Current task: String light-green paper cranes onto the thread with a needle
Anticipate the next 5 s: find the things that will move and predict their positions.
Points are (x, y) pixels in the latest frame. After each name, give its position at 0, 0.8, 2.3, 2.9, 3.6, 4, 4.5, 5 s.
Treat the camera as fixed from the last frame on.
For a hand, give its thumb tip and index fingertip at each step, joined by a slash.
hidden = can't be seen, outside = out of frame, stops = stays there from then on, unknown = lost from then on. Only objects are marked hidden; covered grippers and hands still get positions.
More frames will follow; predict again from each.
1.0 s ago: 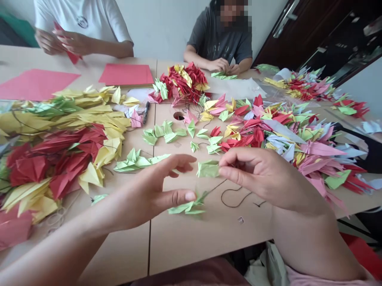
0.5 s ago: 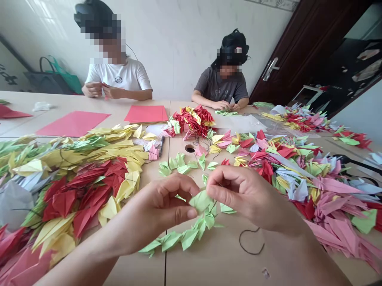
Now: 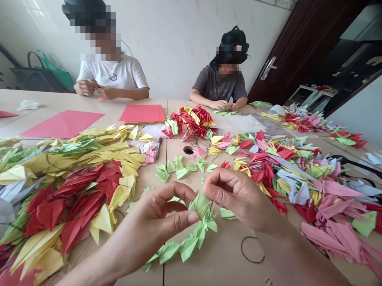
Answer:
light-green paper crane: (200, 205) (202, 202) (190, 180) (183, 180) (176, 177) (179, 193) hidden hidden
thread strung with light-green cranes: (186, 242) (191, 240) (188, 257) (181, 255) (181, 254) (179, 240) (187, 235) (187, 234)
long silver needle: hidden hidden hidden (191, 229) (188, 217) (202, 198) (199, 197) (209, 189)
left hand: (200, 211)/(197, 204) (198, 220)/(198, 226) (174, 203)/(193, 188) (173, 192)/(189, 180) (170, 187)/(183, 175) (182, 196)/(188, 192) (193, 208)/(196, 220) (185, 203)/(185, 215)
right hand: (199, 192)/(209, 198) (200, 187)/(208, 198) (194, 240)/(190, 251) (191, 245)/(185, 215) (188, 239)/(192, 234) (200, 213)/(204, 213) (192, 224)/(199, 220) (203, 207)/(198, 195)

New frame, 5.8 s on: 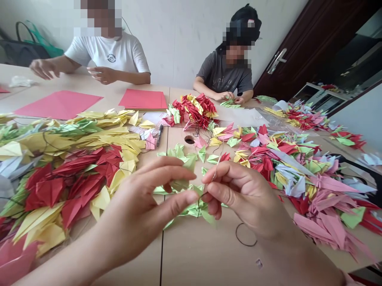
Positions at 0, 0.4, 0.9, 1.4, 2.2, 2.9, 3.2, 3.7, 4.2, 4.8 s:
light-green paper crane: hidden (187, 193) hidden hidden hidden hidden hidden hidden hidden (166, 196)
thread strung with light-green cranes: (191, 208) (199, 213) (190, 215) (193, 200) (201, 193) (202, 202) (201, 203) (212, 210) (193, 205) (191, 192)
long silver needle: (217, 168) (199, 171) (197, 172) hidden hidden hidden hidden hidden hidden hidden
left hand: (195, 187)/(195, 180) (208, 201)/(208, 201) (201, 193)/(197, 201) (196, 185)/(189, 195) (204, 196)/(197, 209) (199, 192)/(191, 205) (200, 193)/(193, 206) (204, 201)/(205, 208) (189, 182)/(183, 193) (173, 194)/(176, 204)
right hand: (205, 184)/(205, 184) (199, 194)/(196, 184) (201, 197)/(195, 183) (213, 184)/(212, 189) (204, 198)/(202, 201) (208, 194)/(206, 197) (202, 198)/(202, 195) (210, 188)/(214, 198) (207, 190)/(204, 187) (212, 180)/(204, 180)

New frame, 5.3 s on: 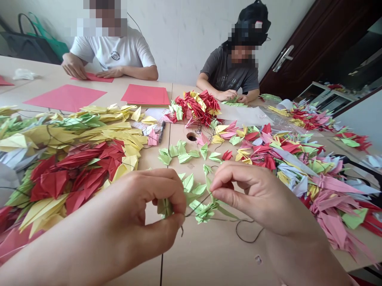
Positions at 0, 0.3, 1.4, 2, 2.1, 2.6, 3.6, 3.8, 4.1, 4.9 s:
light-green paper crane: (165, 207) (170, 211) (172, 212) (174, 201) (170, 193) (162, 189) (159, 186) (166, 200) (170, 213) (174, 204)
thread strung with light-green cranes: (202, 205) (201, 197) (200, 195) (203, 200) (202, 199) (204, 193) (200, 201) (204, 199) (205, 206) (205, 218)
left hand: (171, 217)/(182, 223) (175, 220)/(187, 228) (177, 220)/(187, 230) (192, 209)/(185, 217) (189, 198)/(182, 208) (174, 193)/(176, 207) (172, 189)/(174, 203) (172, 207)/(176, 219) (176, 223)/(180, 231) (196, 212)/(190, 222)
right hand: (210, 190)/(213, 196) (210, 182)/(212, 190) (209, 187)/(218, 195) (212, 199)/(220, 204) (212, 201)/(219, 206) (218, 183)/(218, 189) (213, 194)/(217, 204) (215, 188)/(220, 197) (211, 192)/(217, 200) (222, 213)/(216, 198)

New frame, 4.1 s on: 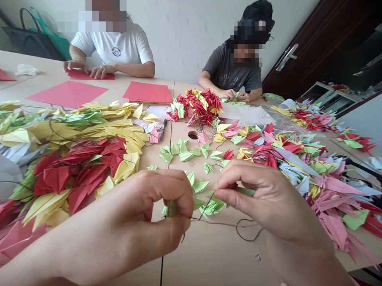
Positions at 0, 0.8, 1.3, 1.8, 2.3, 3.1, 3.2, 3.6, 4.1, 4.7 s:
light-green paper crane: (172, 209) (176, 200) (186, 206) (186, 205) (189, 164) (181, 148) (181, 148) (180, 147) (180, 148) (195, 154)
thread strung with light-green cranes: (207, 203) (207, 214) (195, 231) (179, 209) (198, 204) (192, 217) (191, 220) (193, 221) stops
long silver needle: hidden (249, 206) (235, 190) (229, 187) hidden hidden hidden hidden hidden hidden
left hand: (178, 219)/(181, 227) (199, 209)/(192, 218) (204, 214)/(200, 220) (199, 212)/(204, 217) (184, 171)/(196, 154) (169, 169)/(190, 145) (169, 167)/(189, 145) (169, 165)/(188, 145) (166, 168)/(188, 145) (175, 192)/(206, 170)
right hand: (213, 189)/(219, 198) (224, 210)/(219, 195) (206, 208)/(210, 214) (211, 205)/(214, 210) (228, 196)/(229, 201) (200, 211)/(203, 212) (199, 210)/(203, 211) (201, 213)/(204, 213) (200, 209)/(205, 211) (198, 195)/(202, 200)

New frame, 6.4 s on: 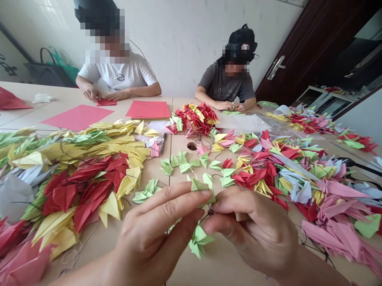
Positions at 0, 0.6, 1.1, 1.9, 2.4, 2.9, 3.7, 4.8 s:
light-green paper crane: (203, 191) (201, 183) (172, 194) (185, 169) (184, 176) (182, 174) (195, 181) hidden
thread strung with light-green cranes: (199, 238) (187, 249) (183, 258) (190, 256) (185, 273) (182, 233) (188, 229) (192, 215)
left hand: (194, 210)/(216, 196) (196, 203)/(211, 186) (171, 205)/(176, 187) (183, 188)/(196, 171) (184, 192)/(192, 174) (178, 191)/(191, 173) (180, 206)/(197, 192) (188, 195)/(187, 211)
right hand: (207, 226)/(217, 217) (207, 215)/(210, 211) (181, 240)/(176, 245) (187, 231)/(184, 235) (177, 241)/(179, 246) (198, 248)/(200, 246) (198, 200)/(201, 209) (205, 199)/(207, 209)

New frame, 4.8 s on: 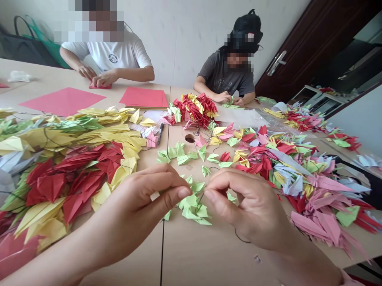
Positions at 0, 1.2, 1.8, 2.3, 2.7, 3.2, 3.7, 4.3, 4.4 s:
light-green paper crane: hidden (170, 200) (181, 209) (175, 218) (166, 206) (188, 223) (179, 208) (178, 211) (179, 207)
thread strung with light-green cranes: (193, 207) (182, 216) (184, 220) (185, 234) (189, 201) (191, 191) stops
left hand: (189, 187)/(187, 203) (190, 194)/(193, 209) (186, 199)/(193, 213) (195, 204)/(199, 221) (185, 194)/(193, 206) (192, 211)/(204, 221) (186, 195)/(190, 209) (187, 198)/(191, 218) (186, 197)/(191, 216)
right hand: (207, 191)/(209, 201) (205, 188)/(201, 193) (210, 192)/(211, 199) (211, 191)/(210, 200) (210, 206)/(212, 205) (199, 203)/(209, 206) (212, 213)/(217, 223) (209, 209)/(232, 200) (206, 206)/(222, 190)

